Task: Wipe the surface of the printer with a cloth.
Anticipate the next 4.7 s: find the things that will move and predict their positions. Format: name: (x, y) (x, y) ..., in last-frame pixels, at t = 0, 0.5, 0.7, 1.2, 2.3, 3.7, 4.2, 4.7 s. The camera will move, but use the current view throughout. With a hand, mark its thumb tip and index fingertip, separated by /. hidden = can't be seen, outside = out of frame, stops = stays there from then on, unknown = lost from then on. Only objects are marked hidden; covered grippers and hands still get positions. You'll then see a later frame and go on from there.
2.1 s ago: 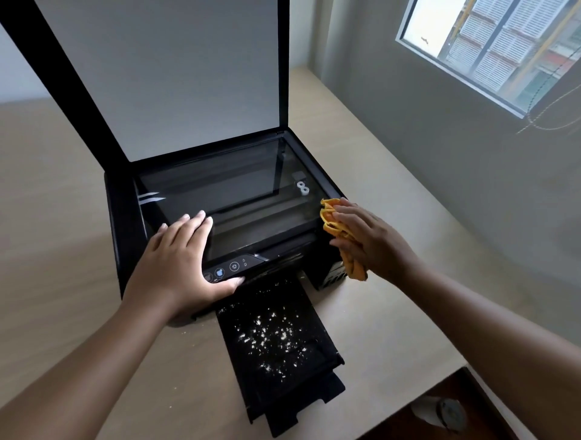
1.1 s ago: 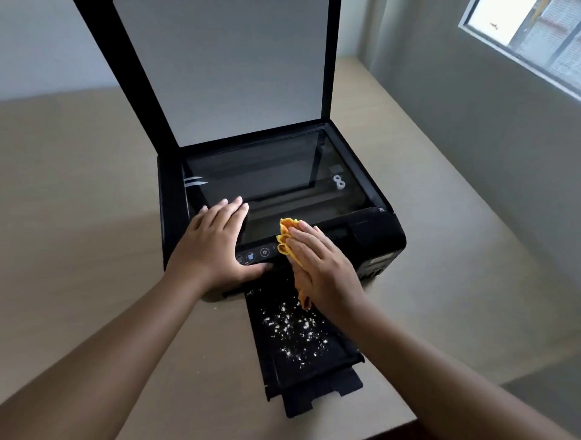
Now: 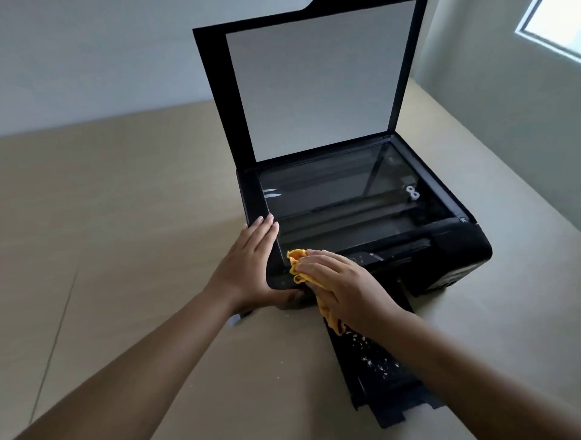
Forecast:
orange cloth: (310, 283) (382, 272) (420, 285) (428, 244) (461, 244) (402, 261) (391, 273) (375, 275)
left hand: (306, 291)/(278, 219) (305, 291)/(285, 213) (334, 280)/(314, 207) (353, 274)/(333, 210) (355, 275)/(336, 212) (349, 267)/(337, 208) (350, 263)/(337, 209) (348, 262)/(335, 210)
right hand: (309, 279)/(298, 264) (389, 256)/(383, 246) (447, 264)/(448, 261) (427, 259)/(431, 239) (446, 247)/(459, 232) (397, 263)/(413, 255) (391, 272)/(401, 264) (369, 274)/(387, 268)

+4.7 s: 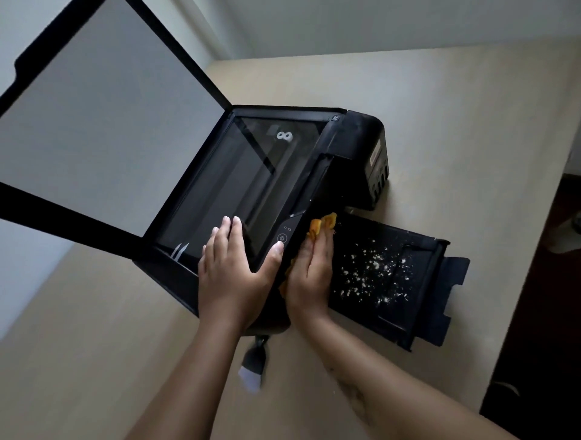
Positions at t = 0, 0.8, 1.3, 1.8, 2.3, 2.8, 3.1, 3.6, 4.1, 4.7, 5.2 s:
orange cloth: (318, 230) (309, 226) (328, 215) (307, 224) (317, 222) (323, 173) (298, 253) (301, 232) (329, 127) (318, 145) (314, 200)
left hand: (277, 246)/(235, 214) (265, 240)/(235, 214) (266, 241)/(235, 215) (262, 240)/(235, 214) (262, 241)/(235, 215) (260, 240)/(236, 215) (259, 241)/(236, 214) (255, 242)/(232, 217) (256, 241)/(233, 219) (270, 204)/(259, 194) (240, 240)/(228, 231)
right hand: (310, 236)/(323, 215) (297, 239)/(314, 213) (327, 210)/(328, 205) (295, 237)/(312, 210) (305, 232)/(322, 210) (313, 192)/(315, 170) (286, 266)/(305, 239) (295, 237)/(303, 216) (335, 130)/(323, 122) (331, 154)/(318, 148) (313, 196)/(291, 190)

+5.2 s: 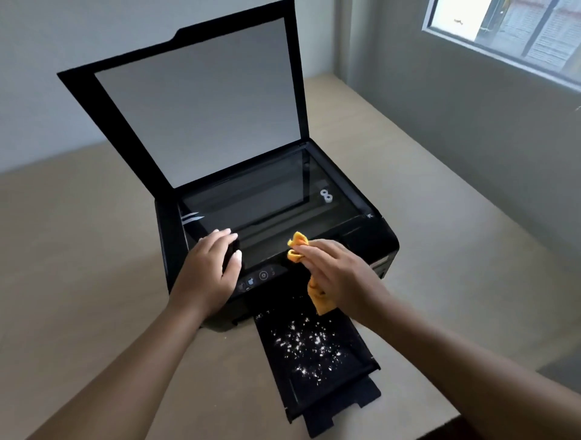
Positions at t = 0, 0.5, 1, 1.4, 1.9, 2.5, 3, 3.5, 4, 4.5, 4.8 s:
orange cloth: (307, 268) (358, 254) (378, 289) (380, 300) (363, 282) (373, 277) (381, 274) (363, 298) (346, 294) (329, 291) (333, 282)
left hand: (236, 252)/(235, 235) (242, 252)/(237, 236) (245, 253)/(237, 236) (246, 250)/(239, 234) (246, 253)/(239, 233) (247, 253)/(248, 239) (248, 252)/(245, 235) (249, 255)/(241, 235) stops
right hand: (307, 264)/(297, 247) (362, 265)/(356, 244) (376, 282)/(380, 275) (384, 319)/(380, 291) (357, 290)/(365, 287) (372, 288)/(373, 287) (379, 280)/(381, 276) (372, 310)/(367, 298) (343, 284)/(343, 279) (341, 283)/(344, 284) (351, 272)/(348, 279)

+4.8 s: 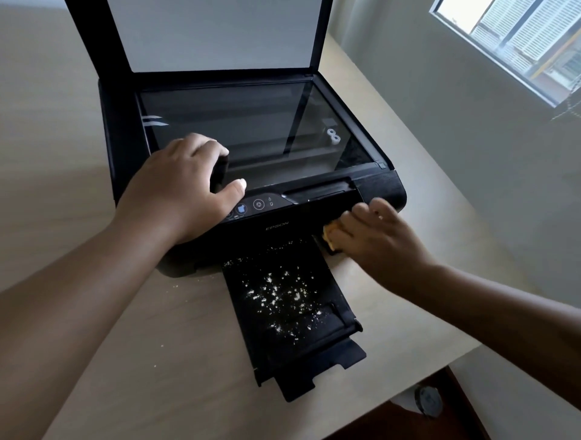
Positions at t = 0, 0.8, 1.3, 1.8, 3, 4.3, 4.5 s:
orange cloth: (330, 235) (338, 231) (372, 199) (296, 200) (218, 204) (340, 192) (345, 190)
left hand: (243, 178)/(227, 153) (236, 184)/(222, 154) (235, 181)/(223, 157) (185, 160)/(196, 151) (146, 153)/(172, 139) (198, 172)/(185, 148) (200, 171)/(187, 147)
right hand: (355, 225)/(346, 233) (356, 222)/(357, 227) (379, 199)/(384, 178) (288, 227)/(290, 188) (216, 228)/(211, 194) (346, 211)/(338, 194) (350, 200)/(344, 188)

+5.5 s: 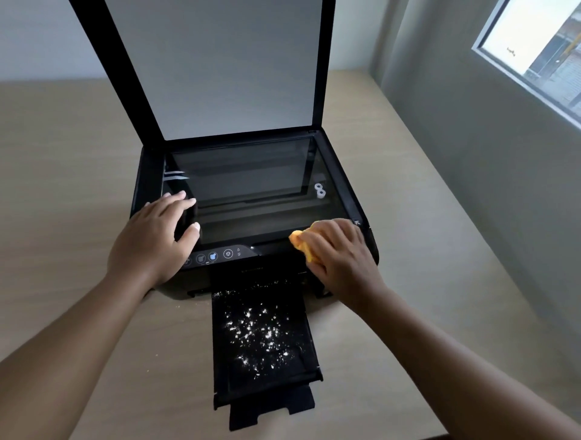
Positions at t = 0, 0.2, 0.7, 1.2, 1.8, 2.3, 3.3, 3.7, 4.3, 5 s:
orange cloth: (300, 243) (353, 227) (308, 235) (321, 235) (319, 238) (302, 251) (298, 264) (243, 278) (350, 222) (348, 252)
left hand: (194, 225)/(193, 201) (194, 224)/(193, 200) (195, 225)/(194, 201) (196, 224)/(194, 200) (198, 223)/(193, 200) (197, 226)/(200, 202) (201, 225)/(202, 207) (203, 237)/(204, 211) (200, 235)/(201, 213) (312, 260)/(309, 212)
right hand: (312, 252)/(305, 235) (355, 229)/(357, 216) (307, 246)/(304, 228) (318, 245)/(319, 232) (314, 252)/(315, 230) (285, 253)/(297, 237) (281, 265)/(289, 262) (234, 277)/(248, 269) (351, 241)/(347, 224) (356, 258)/(355, 233)

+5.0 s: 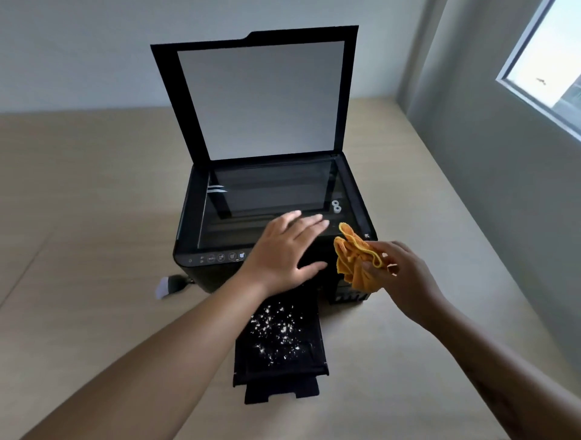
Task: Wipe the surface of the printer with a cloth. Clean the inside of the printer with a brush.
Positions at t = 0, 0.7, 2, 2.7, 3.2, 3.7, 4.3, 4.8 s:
orange cloth: (358, 261) (199, 346) (179, 358) stops
small black brush with pale bristles: (173, 285) (173, 285) (209, 300) (302, 291) (243, 298) (285, 298) (318, 303) (254, 323)
left hand: (324, 264)/(323, 223) (178, 343)/(176, 349) (153, 255)/(155, 237) (241, 235)/(243, 211) stops
right hand: (362, 265)/(363, 244) (190, 337)/(190, 333) (217, 309)/(221, 302) (298, 289)/(309, 284) (245, 296)/(249, 299) (278, 307)/(288, 301) (319, 303)/(326, 311) (260, 317)/(264, 326)

